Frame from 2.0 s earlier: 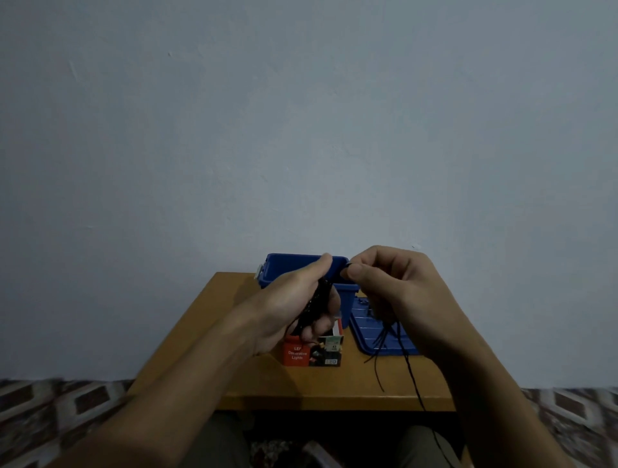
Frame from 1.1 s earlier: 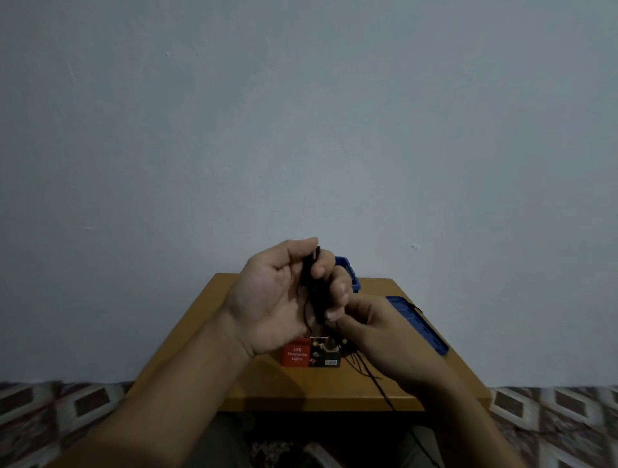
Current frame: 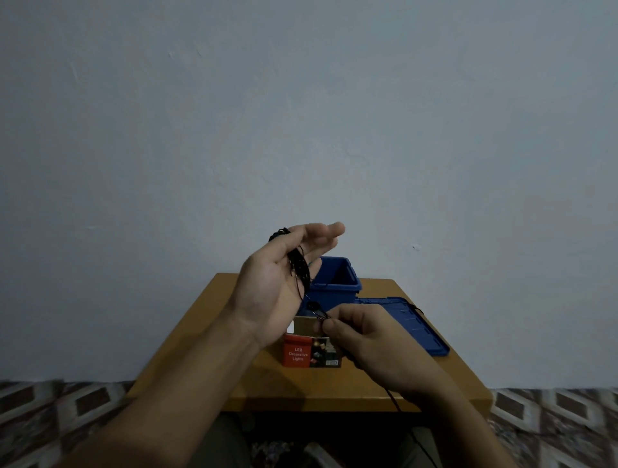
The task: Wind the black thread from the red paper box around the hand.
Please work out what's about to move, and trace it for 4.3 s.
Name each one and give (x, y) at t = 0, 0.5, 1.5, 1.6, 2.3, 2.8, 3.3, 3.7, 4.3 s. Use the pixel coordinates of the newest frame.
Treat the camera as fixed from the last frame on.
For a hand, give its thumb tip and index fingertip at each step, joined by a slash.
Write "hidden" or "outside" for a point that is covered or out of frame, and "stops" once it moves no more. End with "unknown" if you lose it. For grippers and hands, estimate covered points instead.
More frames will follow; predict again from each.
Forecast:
black thread: (298, 263) (320, 268) (308, 319) (303, 317) (334, 301) (316, 281) (308, 274) (306, 271) (301, 286)
left hand: (300, 232)/(330, 233) (338, 272)/(346, 302) (349, 307)/(318, 322) (344, 305)/(309, 316) (330, 278)/(310, 302) (317, 247)/(324, 255) (317, 241)/(332, 243) (303, 235)/(319, 242) (310, 264)/(325, 271)
right hand: (324, 317)/(318, 335) (325, 300)/(329, 335) (340, 271)/(346, 297) (346, 270)/(347, 292) (328, 302)/(323, 318) (321, 321)/(318, 336) (320, 319)/(320, 336) (318, 318)/(321, 340) (332, 293)/(353, 330)

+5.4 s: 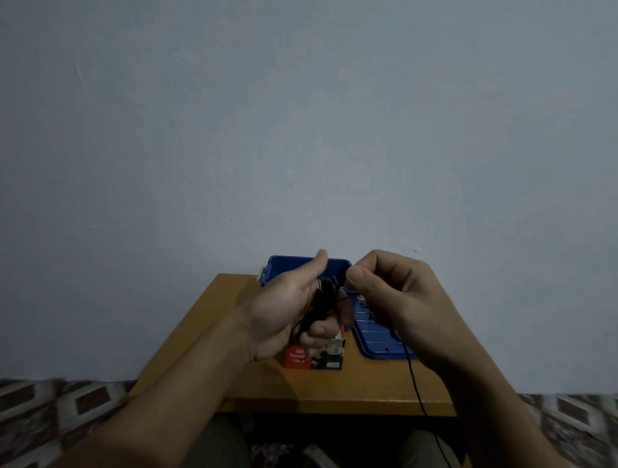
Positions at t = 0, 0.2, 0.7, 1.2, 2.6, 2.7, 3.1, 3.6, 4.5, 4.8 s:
black thread: (320, 304) (321, 307) (327, 309) (323, 286) (305, 282) (305, 281) (313, 308) (325, 300) (316, 306) (313, 304)
left hand: (332, 249)/(346, 325) (343, 267)/(349, 315) (358, 264)/(323, 324) (337, 252)/(346, 286) (311, 254)/(329, 256) (311, 254)/(327, 255) (332, 287)/(334, 297) (343, 251)/(332, 317) (342, 272)/(322, 324) (343, 275)/(324, 317)
right hand: (354, 268)/(351, 290) (355, 270)/(348, 290) (349, 271)/(344, 286) (339, 296)/(328, 306) (328, 309)/(339, 333) (327, 309)/(342, 335) (340, 284)/(356, 315) (351, 275)/(353, 296) (347, 280)/(337, 296) (342, 293)/(327, 308)

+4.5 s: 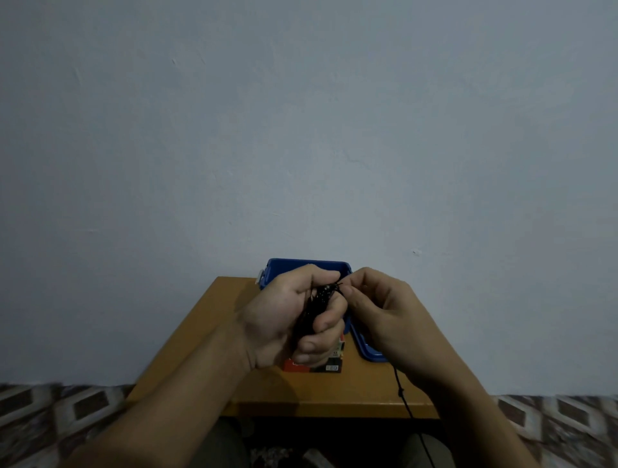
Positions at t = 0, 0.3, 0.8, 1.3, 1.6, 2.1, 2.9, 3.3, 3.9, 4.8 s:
black thread: (314, 309) (310, 308) (317, 292) (319, 282) (318, 284) (315, 283) (312, 273) (315, 304) (323, 302) (317, 283)
left hand: (339, 274)/(319, 327) (340, 278)/(321, 320) (330, 243)/(336, 286) (297, 220)/(358, 247) (339, 257)/(347, 245) (328, 263)/(335, 245) (329, 274)/(345, 290) (331, 251)/(342, 326) (343, 260)/(311, 319) (325, 234)/(341, 292)
right hand: (345, 283)/(335, 298) (340, 296)/(325, 311) (324, 309)/(313, 320) (324, 313)/(324, 342) (326, 310)/(324, 334) (326, 310)/(326, 334) (335, 299)/(351, 329) (348, 288)/(348, 311) (346, 280)/(338, 296) (343, 292)/(326, 294)

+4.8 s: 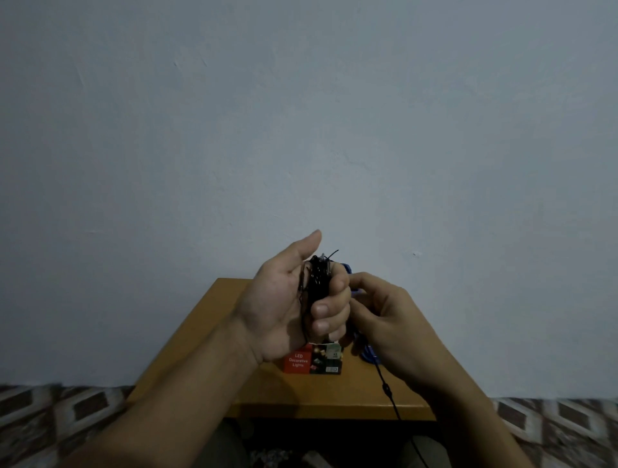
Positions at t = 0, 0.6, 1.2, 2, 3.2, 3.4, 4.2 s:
black thread: (318, 285) (320, 283) (309, 273) (317, 300) (318, 300) (311, 295) (308, 286)
left hand: (326, 236)/(342, 293) (310, 229)/(361, 250) (281, 223)/(307, 232) (314, 245)/(350, 278) (338, 272)/(312, 318) (331, 271)/(312, 310) (311, 245)/(334, 286)
right hand: (343, 293)/(327, 295) (329, 311)/(335, 343) (325, 311)/(327, 334) (336, 290)/(362, 321) (348, 283)/(337, 301) (346, 290)/(338, 307) (340, 298)/(329, 310)

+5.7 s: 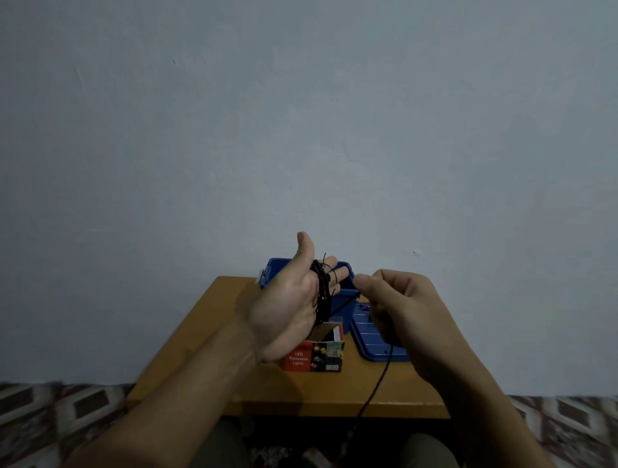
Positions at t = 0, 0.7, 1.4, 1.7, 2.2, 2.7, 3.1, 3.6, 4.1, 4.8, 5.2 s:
black thread: (323, 291) (321, 314) (305, 290) (310, 285) (311, 269) (311, 273) (316, 282) (311, 306) (317, 306) (315, 278) (314, 276)
left hand: (305, 233)/(338, 260) (330, 250)/(356, 342) (321, 242)/(315, 304) (295, 226)/(358, 264) (279, 212)/(341, 231) (281, 214)/(311, 233) (294, 225)/(325, 249) (317, 248)/(347, 294) (334, 254)/(311, 328) (306, 231)/(287, 302) (305, 230)/(285, 300)
right hand: (355, 274)/(374, 305) (353, 275)/(347, 291) (340, 293)/(336, 308) (334, 299)/(327, 318) (328, 309)/(325, 321) (327, 309)/(335, 331) (338, 295)/(354, 321) (353, 282)/(347, 296) (341, 282)/(333, 290) (337, 285)/(325, 285) (337, 297)/(313, 298)

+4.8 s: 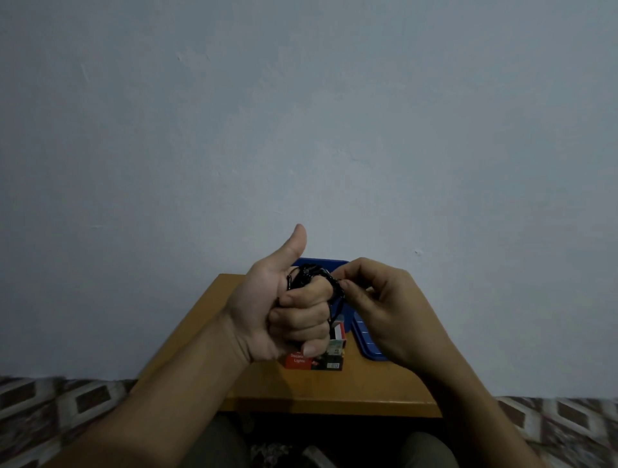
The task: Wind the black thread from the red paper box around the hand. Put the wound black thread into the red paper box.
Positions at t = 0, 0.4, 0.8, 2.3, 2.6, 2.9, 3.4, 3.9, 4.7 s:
black thread: (319, 275) (318, 274) (311, 279) (315, 302) (319, 298) (323, 299) (321, 302) (315, 295) (314, 319)
left hand: (310, 228)/(291, 299) (309, 228)/(289, 297) (314, 234)/(297, 304) (330, 260)/(304, 302) (335, 247)/(318, 290) (341, 242)/(325, 286) (317, 278)/(326, 291) (312, 284)/(312, 298) (305, 309)/(301, 309)
right hand: (340, 283)/(329, 283) (340, 294)/(316, 296) (334, 291)/(310, 295) (325, 304)/(311, 309) (329, 297)/(316, 300) (332, 292)/(319, 297) (338, 299)/(326, 298) (330, 290)/(321, 291) (327, 313)/(318, 313)

